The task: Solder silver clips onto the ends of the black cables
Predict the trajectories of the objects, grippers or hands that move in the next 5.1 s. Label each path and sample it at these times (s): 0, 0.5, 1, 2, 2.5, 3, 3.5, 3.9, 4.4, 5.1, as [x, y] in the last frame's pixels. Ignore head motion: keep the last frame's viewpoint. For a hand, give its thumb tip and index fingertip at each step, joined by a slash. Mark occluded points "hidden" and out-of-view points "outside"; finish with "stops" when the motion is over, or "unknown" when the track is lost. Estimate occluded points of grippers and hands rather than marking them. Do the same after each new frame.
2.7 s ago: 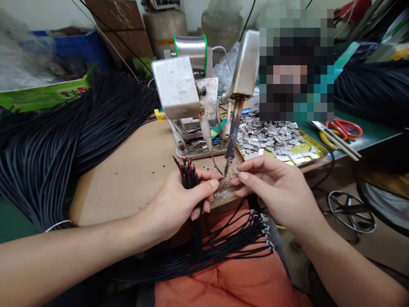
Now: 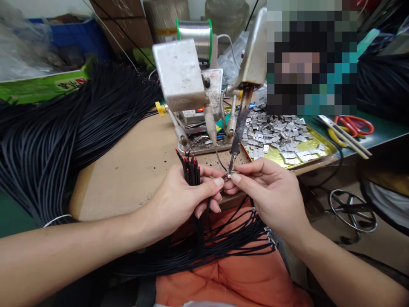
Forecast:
bundle of black cables: [192, 175] [191, 175] [191, 176] [209, 203] [199, 204] [199, 201] [202, 201] [195, 180] [191, 175] [191, 174]
small silver clip: hidden hidden hidden hidden hidden hidden [271, 150] [251, 163] [233, 171] [233, 169]
left hand: [229, 179]/[225, 177] [229, 180]/[227, 180] [229, 184]/[225, 180] [247, 210]/[241, 220] [240, 207]/[240, 217] [237, 199]/[241, 210] [241, 200]/[237, 208] [234, 192]/[231, 182] [227, 181]/[225, 178] [224, 179]/[224, 175]
right hand: [232, 175]/[238, 171] [233, 176]/[239, 172] [230, 179]/[239, 176] [237, 198]/[235, 202] [236, 208]/[246, 210] [271, 146]/[268, 142] [273, 150]/[269, 144] [255, 162]/[252, 158] [234, 172]/[239, 168] [233, 171]/[238, 166]

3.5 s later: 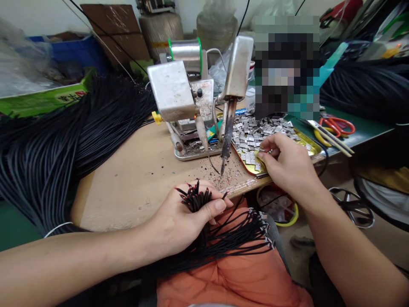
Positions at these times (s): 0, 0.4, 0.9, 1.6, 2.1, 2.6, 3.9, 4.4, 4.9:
bundle of black cables: [196, 202] [190, 184] [186, 179] [186, 177] [187, 177] [186, 178] [187, 180] [193, 190] [207, 206]
small silver clip: [261, 153] [240, 165] [224, 173] [224, 172] [224, 172] [222, 177] [222, 179] [236, 192] hidden
left hand: [231, 200]/[229, 208] [225, 192]/[224, 184] [219, 183]/[218, 181] [216, 181]/[217, 178] [216, 183]/[217, 179] [221, 184]/[218, 181] [222, 185]/[219, 181] [234, 200]/[227, 200] [244, 234]/[239, 226]
right hand: [262, 152]/[259, 146] [243, 164]/[241, 161] [224, 174]/[230, 170] [223, 173]/[228, 169] [224, 175]/[229, 170] [220, 179]/[230, 174] [219, 180]/[229, 177] [238, 193]/[243, 193] [218, 208]/[219, 209]

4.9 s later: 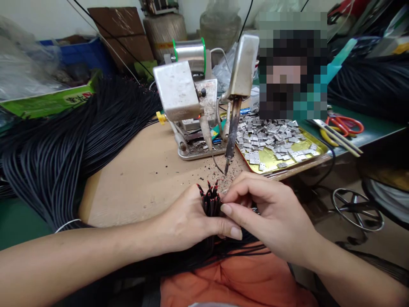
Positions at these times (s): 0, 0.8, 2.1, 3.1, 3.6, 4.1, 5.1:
bundle of black cables: [212, 206] [200, 197] [192, 184] [192, 176] stops
small silver clip: hidden hidden [268, 155] [229, 174] [228, 171] [229, 172] [226, 177]
left hand: [249, 233]/[244, 226] [234, 203]/[232, 206] [223, 189]/[225, 183] [221, 178]/[225, 181] [221, 176]/[223, 183] [221, 176]/[223, 184] [226, 182]/[224, 183]
right hand: [223, 207]/[224, 208] [233, 200]/[241, 201] [267, 155]/[271, 158] [228, 175]/[236, 172] [228, 172]/[233, 170] [229, 173]/[233, 170] [225, 179]/[236, 175]

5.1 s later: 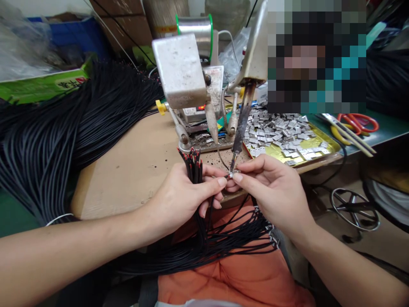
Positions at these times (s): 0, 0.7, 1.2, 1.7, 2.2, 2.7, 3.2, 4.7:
bundle of black cables: [194, 172] [195, 172] [195, 173] [196, 178] [215, 208] [199, 200] [204, 194] [190, 173]
left hand: [232, 179]/[229, 181] [234, 177]/[230, 180] [232, 177]/[230, 181] [241, 188]/[232, 185] [252, 226]/[249, 227] [242, 202]/[243, 209] [242, 204]/[241, 205] [227, 181]/[226, 175]
right hand: [232, 176]/[243, 172] [234, 175]/[242, 172] [232, 176]/[241, 174] [235, 182]/[243, 179] [232, 204]/[230, 202] [244, 197]/[252, 198] [264, 161]/[264, 162] [238, 171]/[243, 163]

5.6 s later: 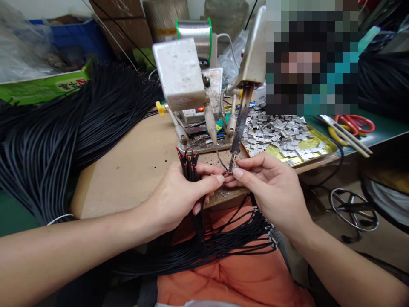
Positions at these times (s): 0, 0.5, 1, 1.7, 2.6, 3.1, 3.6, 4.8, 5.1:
bundle of black cables: [190, 171] [191, 171] [191, 171] [191, 171] [192, 172] [192, 172] [191, 173] [216, 209] [210, 202]
left hand: [227, 176]/[225, 177] [229, 177]/[225, 177] [228, 179]/[226, 178] [229, 178]/[227, 178] [232, 181]/[227, 178] [232, 180]/[228, 179] [232, 181]/[227, 179] [257, 229]/[249, 221] [250, 216]/[243, 219]
right hand: [235, 170]/[240, 167] [236, 171]/[241, 168] [235, 172]/[240, 168] [233, 171]/[239, 167] [232, 176]/[240, 172] [233, 177]/[241, 172] [232, 177]/[240, 173] [233, 216]/[231, 212] [233, 198]/[238, 205]

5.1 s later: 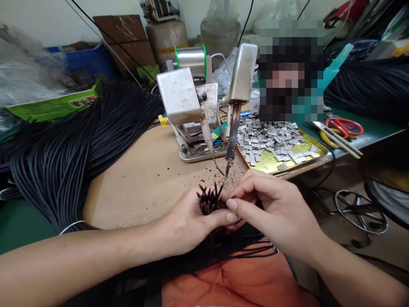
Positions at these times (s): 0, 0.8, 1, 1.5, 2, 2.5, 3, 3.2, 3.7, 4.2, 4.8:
bundle of black cables: [208, 205] [201, 200] [204, 205] [197, 193] [196, 188] [192, 182] stops
small silver clip: hidden hidden hidden hidden hidden [262, 150] [230, 174] [229, 174] [229, 174] [229, 173] [227, 178]
left hand: [244, 217]/[239, 220] [237, 206]/[235, 215] [239, 212]/[233, 223] [228, 196]/[229, 189] [226, 191]/[228, 185] [221, 187]/[224, 180] [222, 183]/[223, 180] [222, 182]/[223, 181] [223, 182]/[222, 181] [223, 182]/[223, 180] [224, 186]/[224, 183]
right hand: [228, 201]/[233, 207] [229, 201]/[240, 206] [227, 208]/[234, 217] [260, 158]/[256, 155] [258, 159]/[256, 155] [262, 155]/[261, 154] [229, 175]/[235, 171] [230, 174]/[235, 171] [229, 174]/[234, 171] [230, 174]/[234, 171] [226, 180]/[236, 176]

